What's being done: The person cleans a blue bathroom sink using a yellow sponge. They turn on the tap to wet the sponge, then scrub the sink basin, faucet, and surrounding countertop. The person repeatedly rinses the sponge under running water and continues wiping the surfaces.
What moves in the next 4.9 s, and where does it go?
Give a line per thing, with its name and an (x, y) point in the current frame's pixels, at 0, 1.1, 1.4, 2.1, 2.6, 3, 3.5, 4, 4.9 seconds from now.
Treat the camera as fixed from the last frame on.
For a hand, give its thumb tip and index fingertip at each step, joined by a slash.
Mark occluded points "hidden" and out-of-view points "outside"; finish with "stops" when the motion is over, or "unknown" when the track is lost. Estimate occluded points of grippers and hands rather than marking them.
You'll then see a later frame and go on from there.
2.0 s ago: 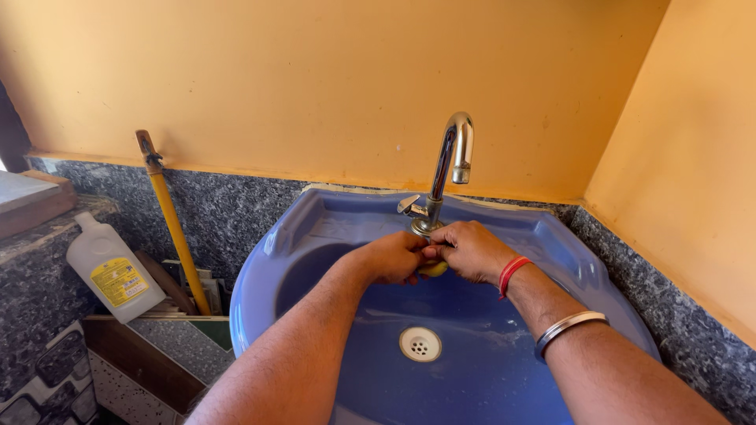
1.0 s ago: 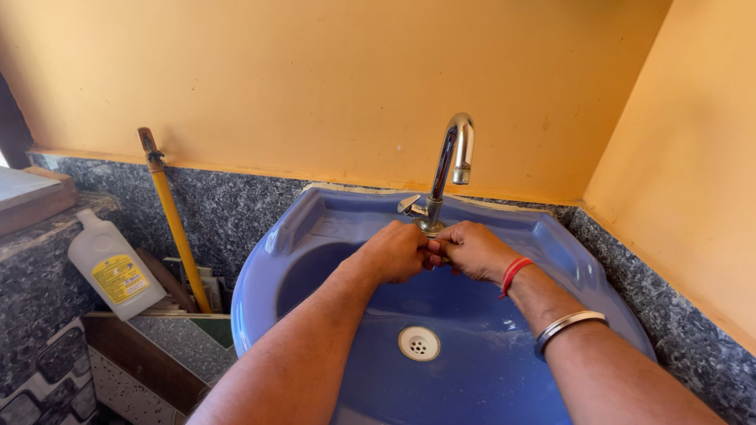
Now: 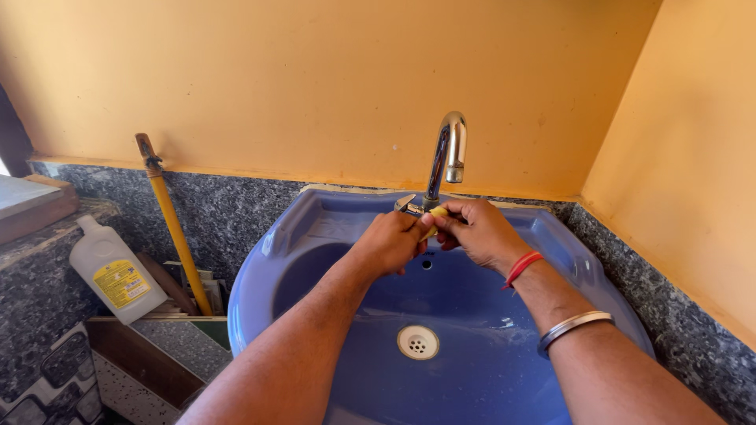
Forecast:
yellow sponge: (435, 220) (435, 240) (438, 238) hidden hidden (434, 239) (479, 277) (610, 368) (612, 420)
left hand: (431, 215)/(418, 250) (438, 253)/(427, 259) (429, 249)/(426, 249) (435, 251)/(433, 253) (434, 258)/(434, 269) (426, 216)/(429, 240) (465, 270)/(458, 265) (508, 373)/(492, 358) (516, 388)/(492, 387)
right hand: (429, 215)/(425, 226) (436, 230)/(433, 251) (437, 226)/(430, 248) (433, 221)/(429, 242) (426, 233)/(425, 255) (437, 227)/(437, 235) (487, 279)/(491, 277) (621, 385)/(611, 337) outside/(614, 400)

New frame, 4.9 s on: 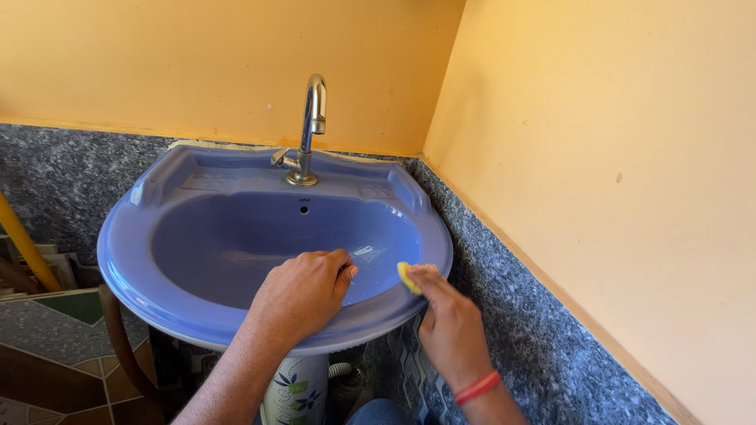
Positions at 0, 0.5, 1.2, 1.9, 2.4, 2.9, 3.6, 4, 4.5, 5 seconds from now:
yellow sponge: (410, 277) (410, 286) (426, 267) (434, 257) (429, 248) (425, 268) (430, 262) (433, 240) (431, 242) (430, 267)
left hand: (352, 267)/(341, 275) (354, 270)/(343, 278) (356, 274)/(345, 280) (360, 274)/(341, 285) (385, 273)/(367, 259) (384, 277)/(366, 268) (384, 279)/(364, 271) stops
right hand: (438, 300)/(410, 265) (434, 322)/(415, 282) (449, 288)/(420, 258) (419, 258)/(424, 255) (424, 258)/(424, 250) (423, 277)/(424, 267) (426, 276)/(427, 262) (427, 249)/(431, 245) (430, 249)/(432, 238) (421, 284)/(428, 271)

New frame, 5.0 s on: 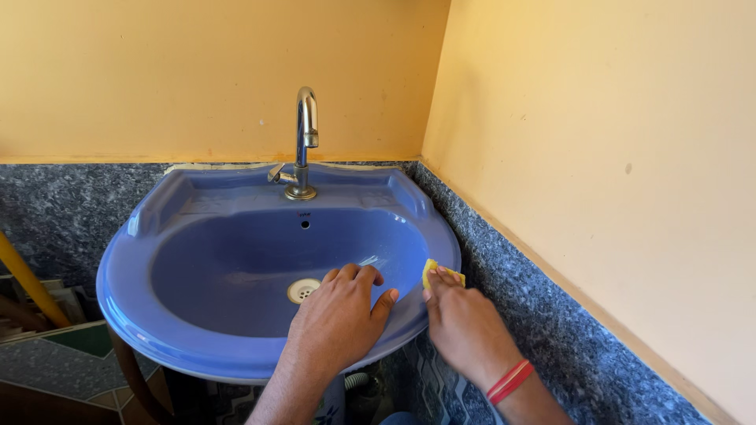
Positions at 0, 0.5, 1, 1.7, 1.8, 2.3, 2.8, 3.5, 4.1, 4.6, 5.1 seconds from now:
yellow sponge: (437, 274) (437, 240) (439, 247) (437, 266) (435, 254) (432, 268) (427, 219) (432, 267) (432, 213) (427, 270) (440, 254)
right hand: (430, 293)/(435, 278) (434, 255)/(434, 248) (432, 258)/(437, 244) (432, 283)/(431, 270) (438, 268)/(434, 258) (437, 291)/(436, 302) (425, 229)/(423, 230) (431, 284)/(427, 267) (415, 240)/(417, 237) (431, 285)/(423, 265) (441, 271)/(429, 259)

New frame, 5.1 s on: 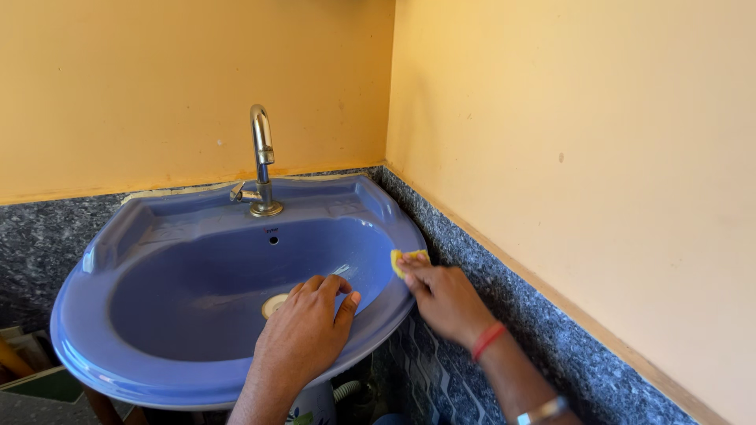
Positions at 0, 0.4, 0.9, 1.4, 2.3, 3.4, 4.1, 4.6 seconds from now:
yellow sponge: (405, 261) (403, 266) (384, 298) (365, 324) (318, 336) (340, 330) (310, 339) (272, 350)
left hand: (356, 296)/(341, 296) (345, 285)/(337, 292) (345, 289)/(336, 292) (344, 288)/(333, 287) (255, 296)/(243, 303) stops
right hand: (408, 278)/(396, 267) (408, 278)/(400, 265) (393, 304)/(388, 298) (367, 352)/(352, 329) (327, 357)/(305, 344) (351, 348)/(343, 334) (348, 354)/(299, 338) (293, 363)/(261, 350)

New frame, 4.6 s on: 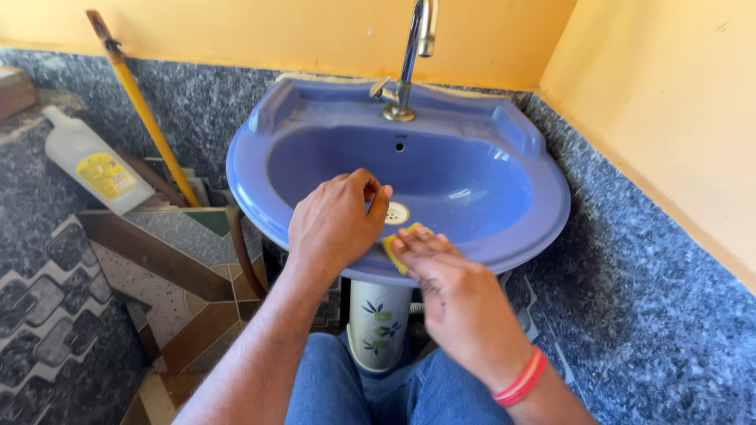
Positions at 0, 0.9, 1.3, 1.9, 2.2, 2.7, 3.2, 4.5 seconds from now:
yellow sponge: (402, 248) (432, 251) (412, 250) (496, 244) (493, 244) (483, 248) (436, 259) (490, 256)
right hand: (419, 268)/(391, 244) (462, 284)/(418, 247) (437, 285)/(403, 250) (507, 264)/(487, 240) (505, 266)/(487, 244) (500, 274)/(477, 246) (463, 285)/(433, 258) (508, 277)/(483, 253)

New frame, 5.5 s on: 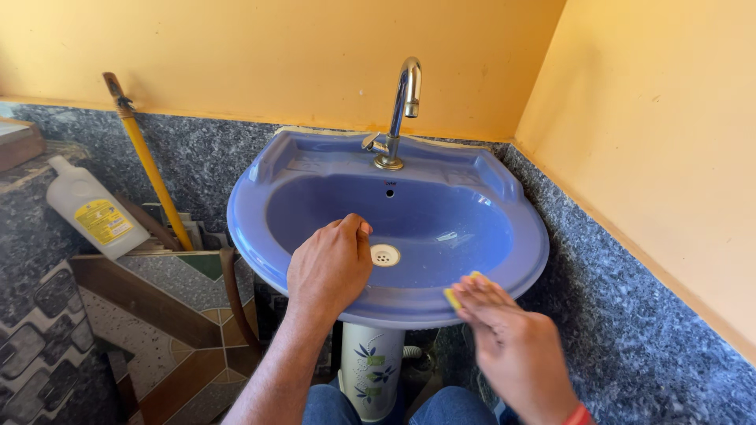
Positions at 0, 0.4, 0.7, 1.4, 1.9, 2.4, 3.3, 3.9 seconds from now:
yellow sponge: (458, 294) (386, 298) (486, 285) (385, 297) (353, 286) hidden hidden hidden
left hand: (362, 225)/(360, 235) (361, 228)/(362, 234) (362, 228)/(361, 235) (368, 220)/(371, 222) (470, 295)/(410, 241) (380, 270)/(339, 237) (381, 260)/(347, 235) (478, 320)/(424, 252)
right hand: (469, 311)/(452, 289) (426, 318)/(389, 295) (501, 307)/(478, 284) (443, 260)/(427, 239) (432, 224)/(430, 214) (429, 231)/(435, 218) (460, 218)/(436, 221) (464, 222)/(432, 224)

